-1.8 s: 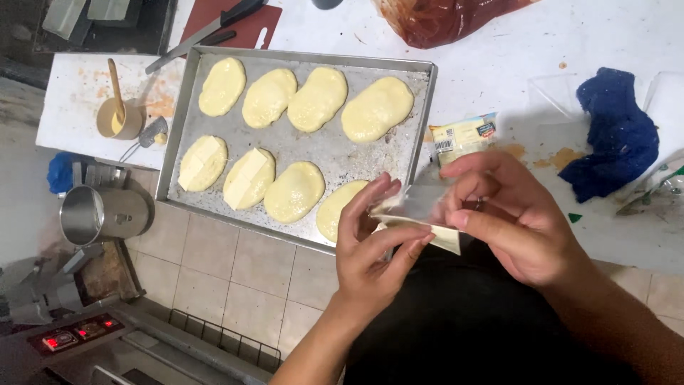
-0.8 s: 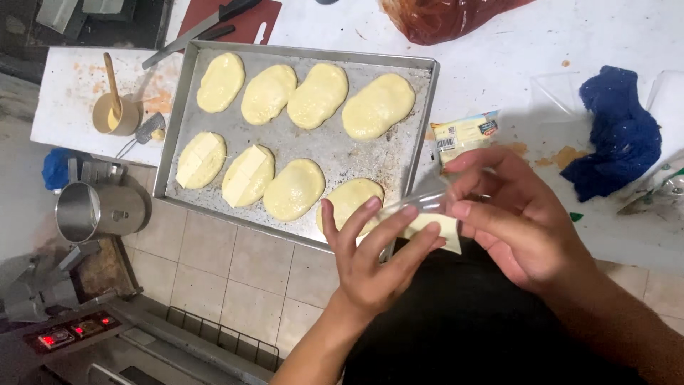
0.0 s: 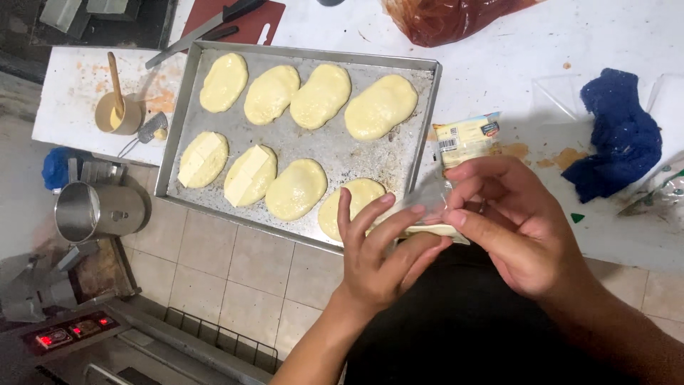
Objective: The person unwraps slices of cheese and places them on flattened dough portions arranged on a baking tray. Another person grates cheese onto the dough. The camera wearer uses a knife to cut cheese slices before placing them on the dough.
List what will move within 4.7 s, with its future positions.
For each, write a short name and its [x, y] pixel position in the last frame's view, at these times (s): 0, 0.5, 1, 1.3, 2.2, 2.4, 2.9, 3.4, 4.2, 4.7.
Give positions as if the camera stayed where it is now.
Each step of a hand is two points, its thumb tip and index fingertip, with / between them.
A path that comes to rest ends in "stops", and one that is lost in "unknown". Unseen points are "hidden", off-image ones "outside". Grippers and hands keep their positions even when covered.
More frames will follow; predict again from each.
pale square cheese slice: [433, 230] [422, 229] [419, 212] [416, 225] [416, 205] [410, 204] [405, 203] [401, 219] [402, 222] [406, 225]
clear plastic cheese wrapper: [425, 206] [409, 205] [409, 183] [425, 200] [427, 202] [423, 202] [422, 202] [413, 205] [407, 204] [406, 208]
left hand: [445, 239]/[433, 239] [434, 229]/[432, 237] [419, 230]/[357, 183] [409, 228]/[390, 192] [438, 238]/[412, 231] [420, 234]/[415, 235] [419, 231]/[414, 238] [402, 242]/[397, 241] [390, 252]/[402, 251] [390, 253]/[402, 261]
right hand: [456, 214]/[455, 179] [456, 216]/[457, 178] [465, 197]/[472, 158] [453, 212]/[453, 156] [443, 223]/[446, 167] [437, 225]/[444, 175] [430, 224]/[438, 177] [438, 230]/[433, 203] [448, 210]/[449, 180] [451, 199]/[455, 166]

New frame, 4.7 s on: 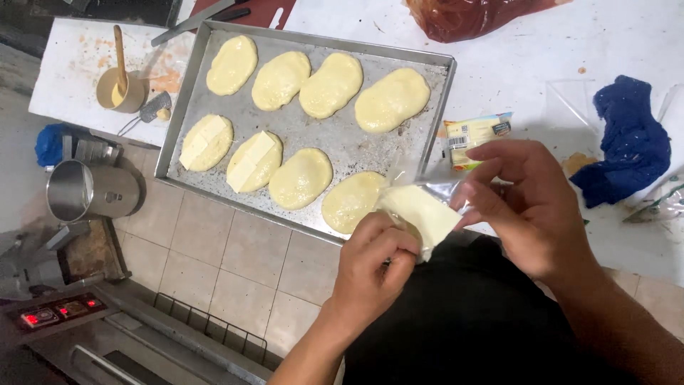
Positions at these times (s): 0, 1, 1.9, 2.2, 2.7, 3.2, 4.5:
pale square cheese slice: [420, 214] [421, 191] [424, 191] [429, 194] [435, 199] [426, 200] [426, 227]
clear plastic cheese wrapper: [421, 197] [421, 198] [430, 185] [435, 188] [439, 190] [430, 191] [432, 210]
left hand: [401, 243]/[413, 250] [391, 242]/[407, 256] [451, 248]/[414, 246] [428, 245]/[426, 250] [424, 247]/[419, 254] [429, 223]/[373, 176] [442, 238]/[415, 205]
right hand: [470, 189]/[474, 157] [441, 215]/[442, 166] [431, 221]/[448, 165] [436, 221]/[455, 164] [435, 226]/[459, 165] [438, 217]/[439, 185] [443, 206]/[439, 206]

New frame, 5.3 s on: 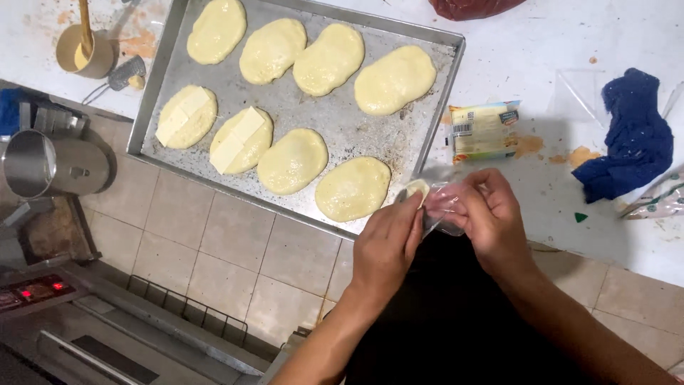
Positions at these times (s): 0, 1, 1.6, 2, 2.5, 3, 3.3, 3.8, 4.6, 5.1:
pale square cheese slice: [417, 196] [416, 209] [394, 210] [391, 206] [379, 198] [376, 197] [378, 198] [387, 202] [397, 241] [396, 243]
clear plastic cheese wrapper: [441, 206] [443, 205] [431, 207] [430, 211] [423, 208] [432, 199] [424, 194] [428, 199] [409, 206] [403, 252]
left hand: [421, 214]/[420, 193] [426, 236]/[435, 222] [370, 217]/[355, 196] [384, 208]/[349, 180] [372, 201]/[337, 174] [370, 199]/[334, 177] [370, 198]/[342, 177] [374, 204]/[349, 179] [381, 253]/[389, 233] [387, 232]/[394, 217]
right hand: [458, 188]/[458, 182] [447, 189]/[451, 192] [446, 188]/[444, 184] [457, 188]/[452, 178] [443, 200]/[454, 164] [409, 238]/[453, 158] [418, 229]/[463, 157] [408, 240]/[447, 163] [443, 247]/[429, 158] [437, 235]/[426, 204]

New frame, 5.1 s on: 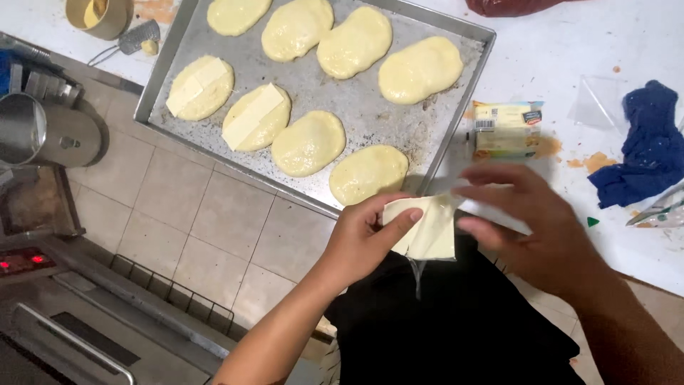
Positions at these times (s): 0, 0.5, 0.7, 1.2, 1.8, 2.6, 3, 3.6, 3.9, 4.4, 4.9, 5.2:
pale square cheese slice: [422, 228] [429, 238] [432, 239] [399, 213] [383, 195] [408, 173] [397, 174] [379, 170] [369, 166] [363, 166] [379, 172] [412, 186]
clear plastic cheese wrapper: [430, 237] [436, 259] [439, 262] [429, 248] [422, 213] [440, 200] [434, 195] [434, 191] [427, 188] [421, 191] [439, 186] [474, 178]
left hand: [416, 215]/[421, 203] [427, 222]/[430, 214] [427, 222]/[430, 213] [387, 192]/[390, 190] [371, 179]/[373, 176] [420, 198]/[393, 168] [410, 193]/[376, 170] [385, 183]/[354, 166] [377, 176]/[350, 159] [369, 173]/[341, 151] [381, 178]/[360, 156] [399, 177]/[402, 164]
right hand: [468, 222]/[460, 189] [466, 206]/[445, 209] [469, 206]/[448, 210] [468, 215]/[453, 226] [468, 212]/[454, 219] [454, 178]/[442, 175] [456, 173]/[450, 175] [455, 168]/[454, 174] [453, 174]/[451, 175] [452, 177]/[450, 187] [463, 168]/[458, 160] [515, 166]/[510, 156]

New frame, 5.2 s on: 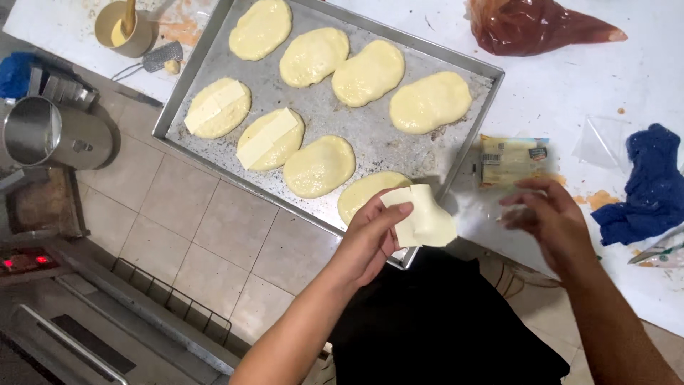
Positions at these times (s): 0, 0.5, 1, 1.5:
pale square cheese slice: [421, 216] [466, 232] [466, 221] [403, 222]
left hand: [409, 207]/[411, 194] [446, 210]/[460, 212] [411, 194]/[443, 198] [371, 154]/[430, 157]
right hand: [522, 198]/[516, 189] [522, 208]/[491, 200] [492, 207]/[483, 201] [426, 196]/[415, 188]

